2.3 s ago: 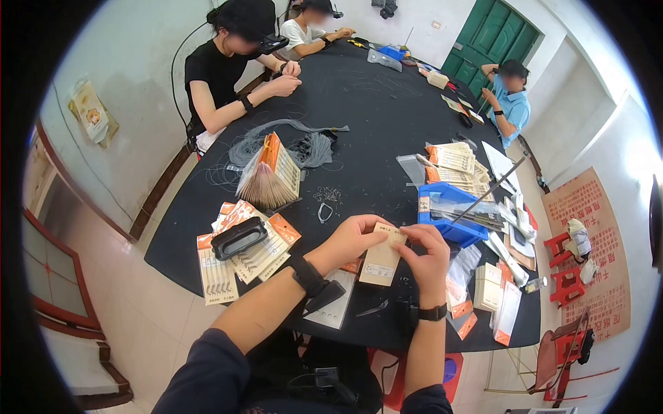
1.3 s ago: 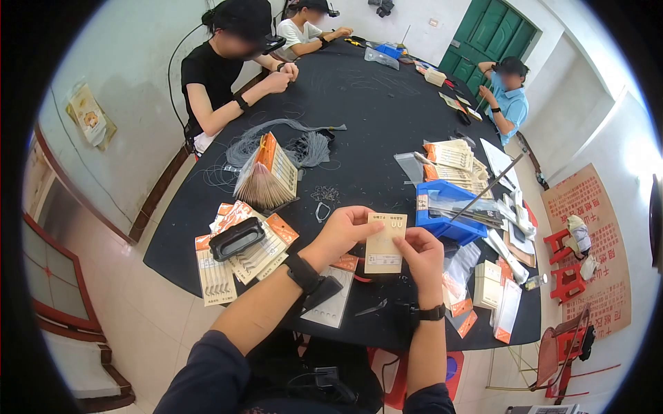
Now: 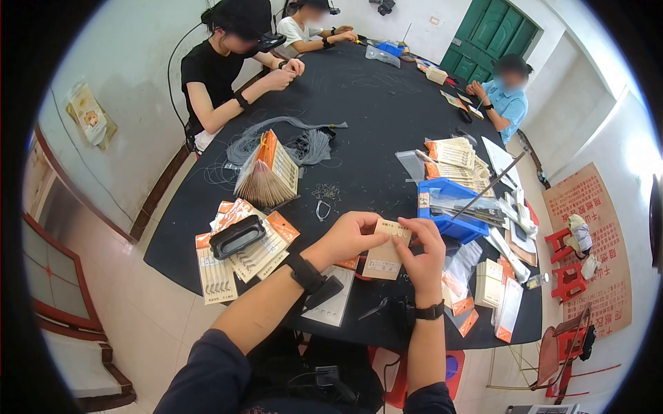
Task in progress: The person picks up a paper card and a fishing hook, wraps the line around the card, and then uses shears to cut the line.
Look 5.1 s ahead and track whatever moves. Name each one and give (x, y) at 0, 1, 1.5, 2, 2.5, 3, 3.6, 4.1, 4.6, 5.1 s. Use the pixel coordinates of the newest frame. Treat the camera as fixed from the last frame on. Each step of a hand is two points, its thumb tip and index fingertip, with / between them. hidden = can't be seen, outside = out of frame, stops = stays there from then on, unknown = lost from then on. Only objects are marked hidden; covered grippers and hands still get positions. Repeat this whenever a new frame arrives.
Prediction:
cream paper card: (386, 250) (389, 242) (388, 242) (388, 242) (395, 252) (397, 244) (396, 238) (394, 238) (394, 247) (394, 256)
left hand: (388, 238)/(390, 235) (380, 218)/(379, 224) (382, 221)/(380, 227) (379, 225)/(374, 227) (386, 236)/(387, 237) (386, 229)/(386, 230) (382, 220)/(382, 224) (379, 221)/(375, 221) (386, 234)/(388, 231) (387, 242)/(389, 240)
right hand: (398, 239)/(403, 221) (395, 237)/(405, 216) (396, 236)/(406, 217) (395, 237)/(405, 218) (399, 238)/(403, 220) (403, 232)/(415, 212) (401, 234)/(410, 216) (399, 236)/(406, 218) (400, 237)/(405, 216) (397, 238)/(402, 222)

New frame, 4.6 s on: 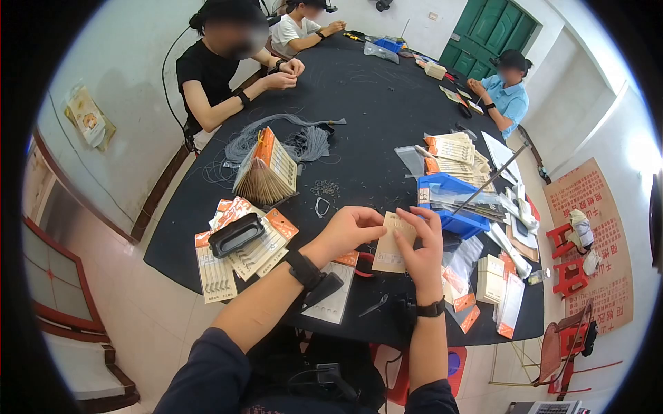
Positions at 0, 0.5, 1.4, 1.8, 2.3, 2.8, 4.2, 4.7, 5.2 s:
cream paper card: (394, 243) (394, 252) (377, 236) stops
left hand: (385, 230)/(387, 227) (386, 238)/(388, 236) (366, 220)/(364, 205) (359, 211)/(360, 210) (353, 203)/(355, 203) (347, 194)/(349, 195) (346, 197)/(346, 195) unknown
right hand: (400, 233)/(404, 211) (397, 234)/(402, 218) (400, 213)/(400, 203) (375, 115)/(375, 112) (354, 98)/(357, 93) (377, 88)/(379, 91) (356, 87)/(357, 83) unknown

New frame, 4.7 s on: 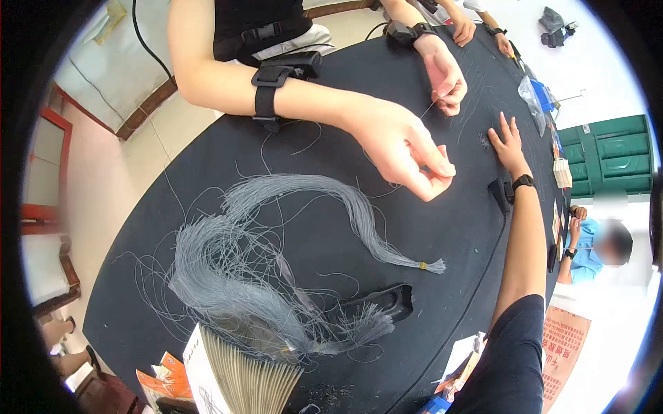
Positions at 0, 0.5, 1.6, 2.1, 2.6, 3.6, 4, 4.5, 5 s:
small bunch of hooks with lines: hidden hidden (499, 202) (447, 311) (415, 361) (380, 389) stops

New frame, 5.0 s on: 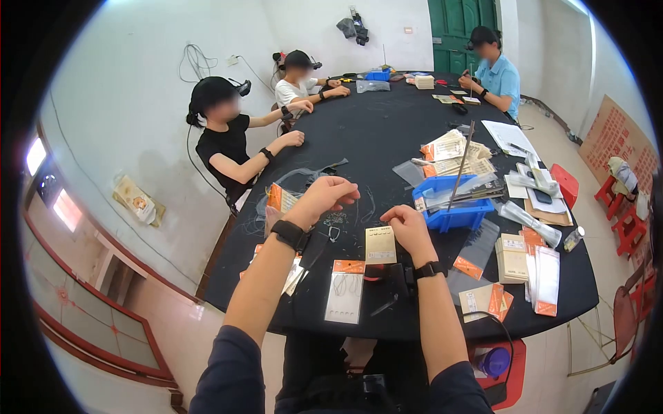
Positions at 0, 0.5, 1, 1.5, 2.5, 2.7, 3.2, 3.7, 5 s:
single fishing hook with line: (359, 199) (358, 208) (339, 226) (357, 227) (356, 235) (358, 236) (358, 238) (353, 234) (354, 230)
left hand: (355, 185)/(356, 194) (348, 186)/(352, 195) (317, 205)/(324, 211) (352, 236)/(354, 224) (353, 238)/(354, 234) (355, 241)/(357, 238) (356, 247)/(356, 239) (353, 243)/(352, 239) (351, 236)/(353, 235)
right hand: (394, 219)/(385, 218) (376, 235)/(358, 226) (357, 245)/(350, 239) (370, 222)/(365, 216) (362, 227)/(353, 227) (360, 229)/(352, 229) (361, 229)/(353, 229) (360, 228)/(352, 225) (356, 233)/(356, 231)

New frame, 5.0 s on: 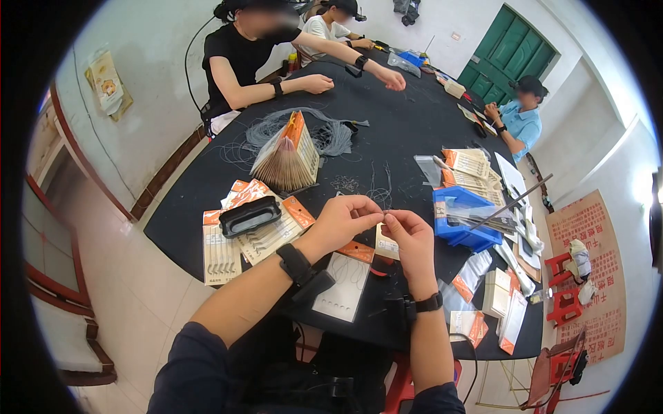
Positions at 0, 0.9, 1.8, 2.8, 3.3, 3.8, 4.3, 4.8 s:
single fishing hook with line: (384, 212) (379, 213) (386, 209) (388, 219) (388, 219) (401, 209) (405, 215) (391, 210)
left hand: (381, 218)/(379, 218) (376, 217)/(374, 217) (365, 200)/(370, 192) (381, 219)/(383, 219) (377, 221)/(382, 214) (360, 191)/(367, 181) (363, 230)/(360, 239) (376, 207)/(385, 202)
right hand: (388, 217)/(385, 214) (385, 221)/(387, 214) (398, 221)/(401, 217) (394, 222)/(397, 219) (395, 223)/(397, 220) (413, 215)/(416, 213) (423, 216)/(425, 216) (398, 220)/(400, 219)

